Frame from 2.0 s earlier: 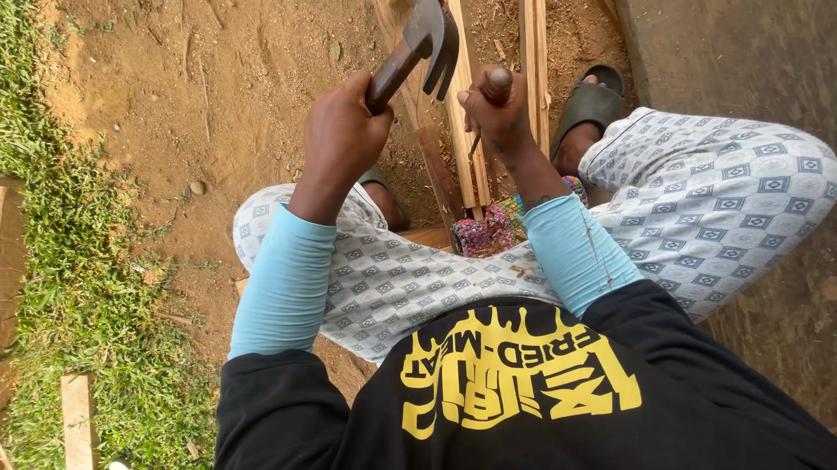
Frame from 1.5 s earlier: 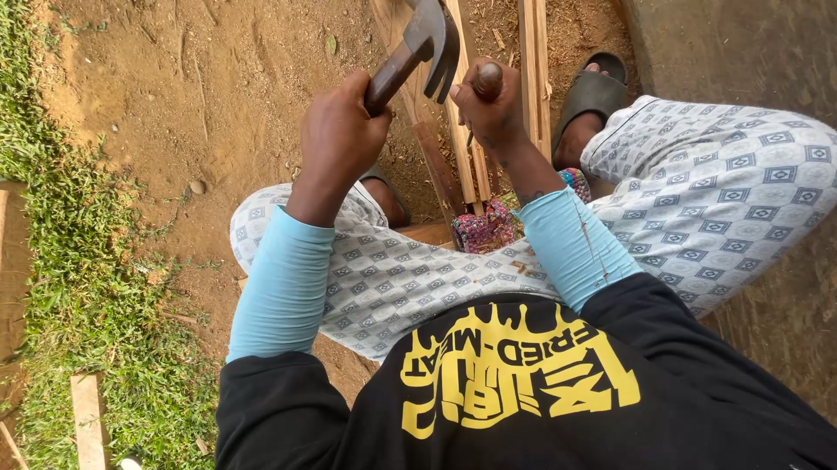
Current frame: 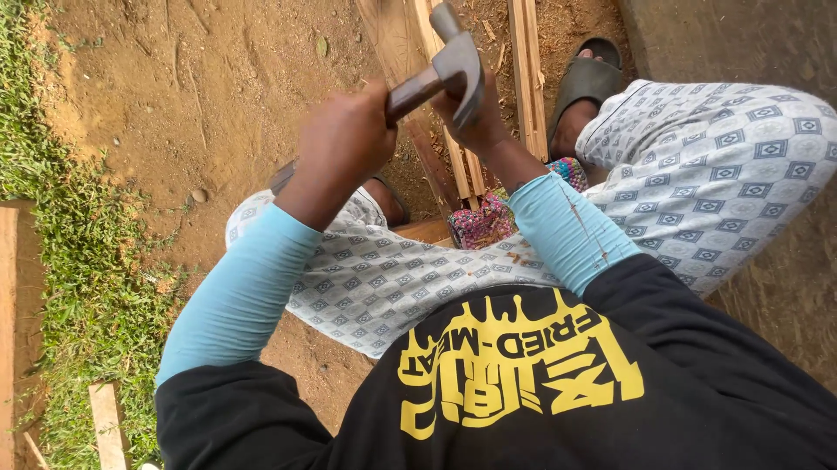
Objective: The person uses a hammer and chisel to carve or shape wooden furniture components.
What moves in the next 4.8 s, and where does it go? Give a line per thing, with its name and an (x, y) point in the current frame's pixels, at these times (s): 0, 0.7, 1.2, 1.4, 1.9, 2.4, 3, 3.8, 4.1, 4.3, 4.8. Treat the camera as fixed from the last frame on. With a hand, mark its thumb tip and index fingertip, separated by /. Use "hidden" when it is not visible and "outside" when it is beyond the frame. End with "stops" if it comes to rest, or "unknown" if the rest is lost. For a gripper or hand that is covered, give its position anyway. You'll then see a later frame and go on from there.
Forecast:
claw hammer with dark handle: (405, 95) (383, 64) (395, 88) (392, 84) (394, 85) (396, 88) (398, 90) (406, 98) (374, 67) (398, 102) (387, 95)
wooden-handled chisel: hidden (464, 105) (477, 113) (481, 77) (473, 88) (470, 88) (472, 88) (466, 100) (464, 104) (462, 102) (459, 97)
left hand: (388, 116)/(377, 107) (379, 88)/(360, 85) (387, 116)/(373, 113) (383, 112)/(369, 106) (386, 114)/(372, 110) (389, 116)/(373, 113) (392, 118)/(376, 114) (391, 115)/(376, 113) (385, 89)/(355, 95) (375, 118)/(361, 120) (367, 115)/(357, 110)
right hand: (429, 90)/(433, 86) (427, 87)/(439, 98) (466, 100)/(466, 103) (466, 66)/(473, 65) (448, 68)/(447, 73) (436, 76)/(442, 77) (439, 76)/(444, 76) (439, 96)/(446, 95) (434, 86)/(451, 97) (435, 98)/(435, 93) (438, 87)/(434, 94)

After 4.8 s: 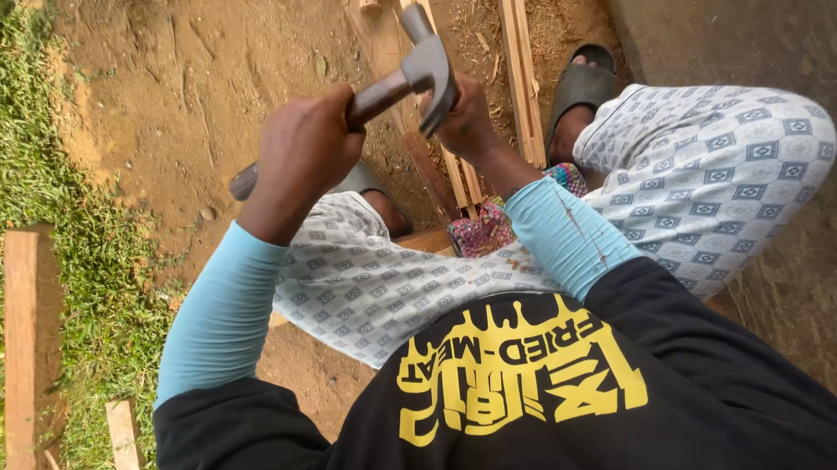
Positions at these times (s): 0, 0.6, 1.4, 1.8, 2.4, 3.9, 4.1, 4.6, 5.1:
claw hammer with dark handle: (375, 99) (325, 44) (365, 73) (360, 69) (371, 80) (365, 72) (392, 108) (383, 99) (385, 91)
wooden-handled chisel: (449, 98) (445, 92) (457, 122) (465, 87) (450, 97) stops
left hand: (357, 120)/(346, 116) (340, 59)/(321, 63) (362, 112)/(350, 103) (357, 106)/(343, 102) (368, 110)/(352, 109) (364, 101)/(346, 102) (373, 124)/(360, 120) (370, 123)/(362, 117) (374, 118)/(364, 113)
right hand: (428, 88)/(424, 95) (416, 80)/(426, 91) (440, 134)/(455, 128) (434, 74)/(450, 85) (412, 86)/(420, 89) (413, 88)/(423, 92) (412, 98)/(423, 95) (420, 88)/(427, 90) (415, 64)/(420, 71)

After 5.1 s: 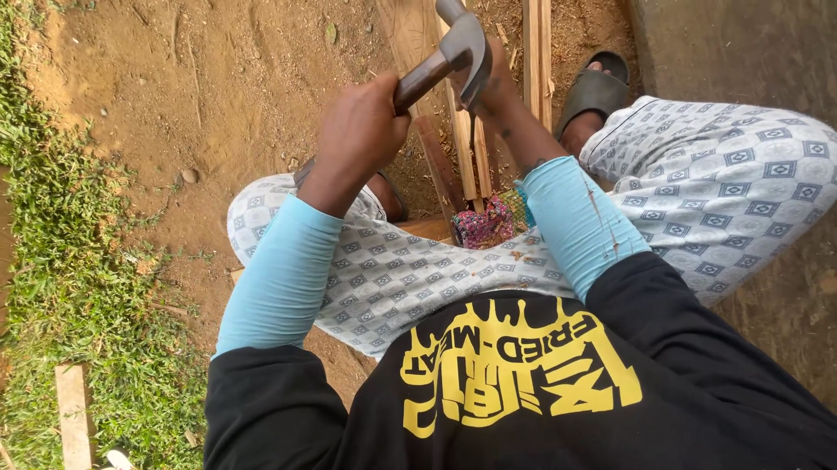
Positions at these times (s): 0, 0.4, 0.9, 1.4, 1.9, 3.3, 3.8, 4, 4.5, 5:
claw hammer with dark handle: (418, 81) (409, 70) (410, 72) (414, 79) (417, 80) (424, 89) (397, 55) (427, 90) (420, 87) (413, 80)
wooden-handled chisel: (476, 99) (494, 80) (489, 80) (488, 83) (491, 83) hidden (474, 90) hidden hidden hidden
left hand: (404, 107)/(394, 100) (395, 100)/(384, 92) (396, 103)/(385, 96) (401, 107)/(390, 101) (404, 109)/(390, 101) (402, 120)/(396, 109) (402, 86)/(383, 90) (406, 115)/(392, 108) (400, 106)/(391, 101) (393, 97)/(381, 89)
right hand: (449, 57)/(452, 65) (469, 58)/(467, 52) (460, 55)/(464, 68) (458, 61)/(466, 66) (461, 57)/(465, 66) (448, 66)/(448, 41) (444, 77)/(460, 88) (441, 81)/(455, 80) (450, 87)/(461, 72) (445, 85)/(451, 80)

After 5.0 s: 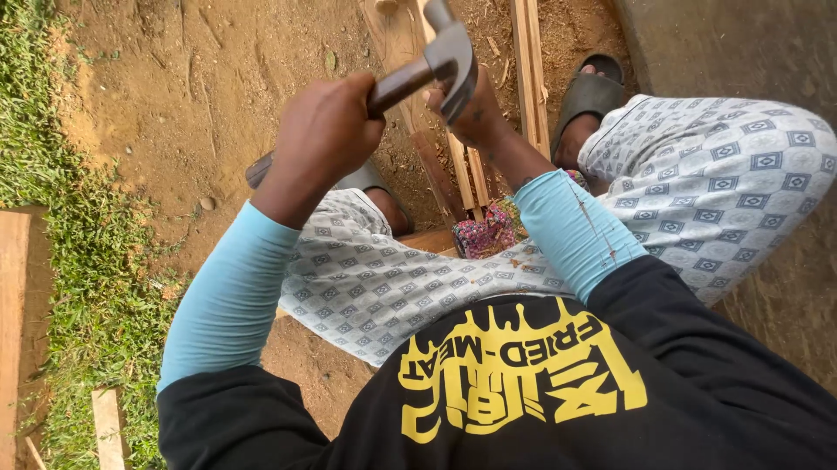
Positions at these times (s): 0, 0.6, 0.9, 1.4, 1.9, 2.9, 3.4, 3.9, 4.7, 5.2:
claw hammer with dark handle: (392, 89) (366, 43) (381, 59) (386, 63) (389, 66) (399, 82) (400, 77) (405, 103) (370, 49) (408, 101)
wooden-handled chisel: hidden (457, 96) (474, 105) (472, 98) (468, 97) (467, 97) hidden hidden (456, 90) (459, 118)
left hand: (375, 106)/(362, 99) (372, 71)/(354, 73) (383, 88)/(365, 90) (389, 90)/(373, 99) (392, 92)/(372, 102) (392, 109)/(376, 109) (387, 103)/(373, 105) (386, 112)/(373, 108) (375, 89)/(359, 88) (391, 124)/(382, 116)
right hand: (429, 91)/(434, 86) (423, 90)/(443, 100) (444, 105)/(463, 105) (442, 87)/(459, 92) (437, 87)/(455, 96) (430, 84)/(433, 92) (426, 88)/(434, 80) (425, 91)/(434, 93) (428, 84)/(439, 90) (436, 79)/(438, 88)

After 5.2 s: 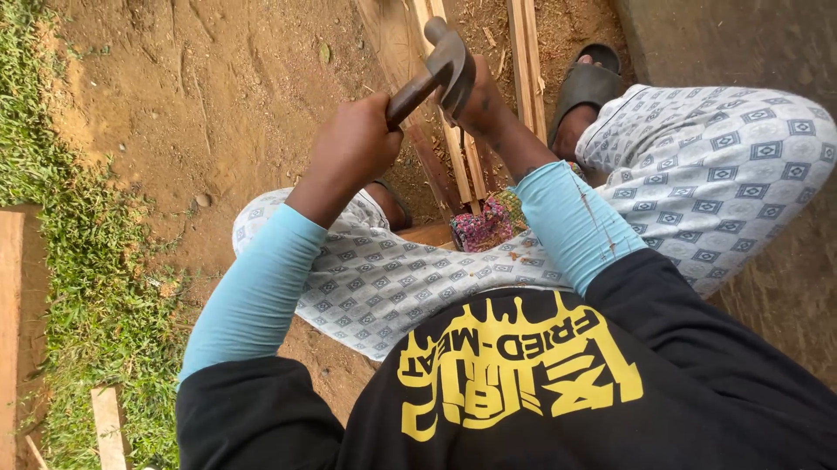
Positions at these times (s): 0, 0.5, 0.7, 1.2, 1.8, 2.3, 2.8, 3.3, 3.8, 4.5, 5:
claw hammer with dark handle: (409, 98) (375, 70) (374, 70) (379, 61) (384, 67) (387, 70) (391, 73) (391, 74) (395, 77) stops
wooden-handled chisel: (460, 115) (474, 107) (478, 102) (490, 89) (481, 93) (480, 93) (480, 91) (471, 97) (472, 96) (462, 95) (458, 98)
left hand: (392, 120)/(384, 113) (373, 105)/(360, 102) (372, 106)/(357, 100) (374, 97)/(361, 94) (379, 100)/(365, 98) (382, 105)/(369, 102) (383, 107)/(371, 104) (387, 108)/(373, 104) (390, 109)/(375, 105) stops
right hand: (437, 76)/(440, 85) (448, 106)/(465, 108) (456, 102)/(476, 105) (467, 76)/(483, 84) (453, 79)/(471, 86) (452, 79)/(469, 88) (451, 77)/(469, 86) (440, 82)/(457, 94) (440, 81)/(449, 89) (421, 96)/(435, 97) (422, 88)/(445, 103)

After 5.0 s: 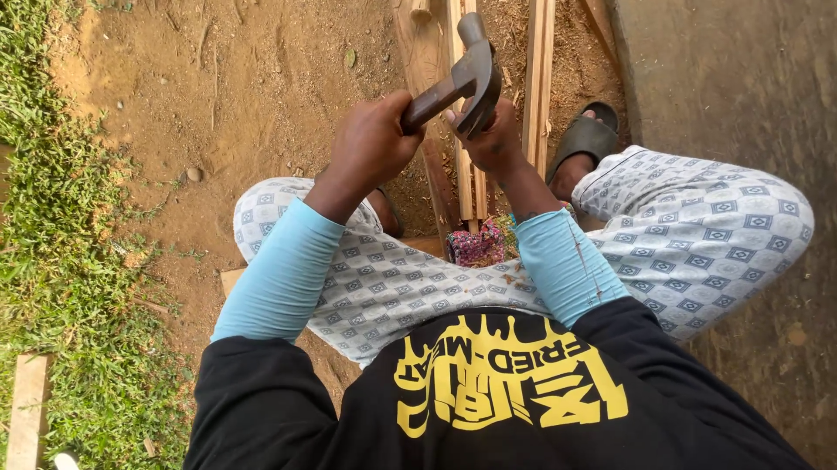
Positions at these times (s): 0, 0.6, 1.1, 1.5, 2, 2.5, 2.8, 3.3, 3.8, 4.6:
claw hammer with dark handle: (428, 104) (436, 131) (429, 129) (433, 125) (427, 106) (427, 90) (434, 93) (427, 96) (417, 78) (411, 88)
wooden-handled chisel: (479, 131) hidden hidden hidden (481, 132) (482, 133) (479, 125) (478, 127) (478, 119) (506, 187)
left hand: (421, 127)/(409, 118) (423, 132)/(408, 130) (413, 138)/(402, 134) (417, 128)/(408, 124) (410, 117)/(408, 109) (408, 94)/(406, 86) (408, 100)/(411, 95) (410, 118)/(412, 108) (408, 101)/(402, 96) (403, 109)/(394, 105)
right hand: (446, 115)/(465, 132) (457, 119)/(463, 124) (456, 126)/(461, 123) (452, 117)/(466, 120) (457, 113)/(467, 110) (457, 113)/(477, 124) (458, 95)/(467, 101) (456, 96)/(476, 101) (455, 61)/(466, 63) (497, 218)/(506, 187)

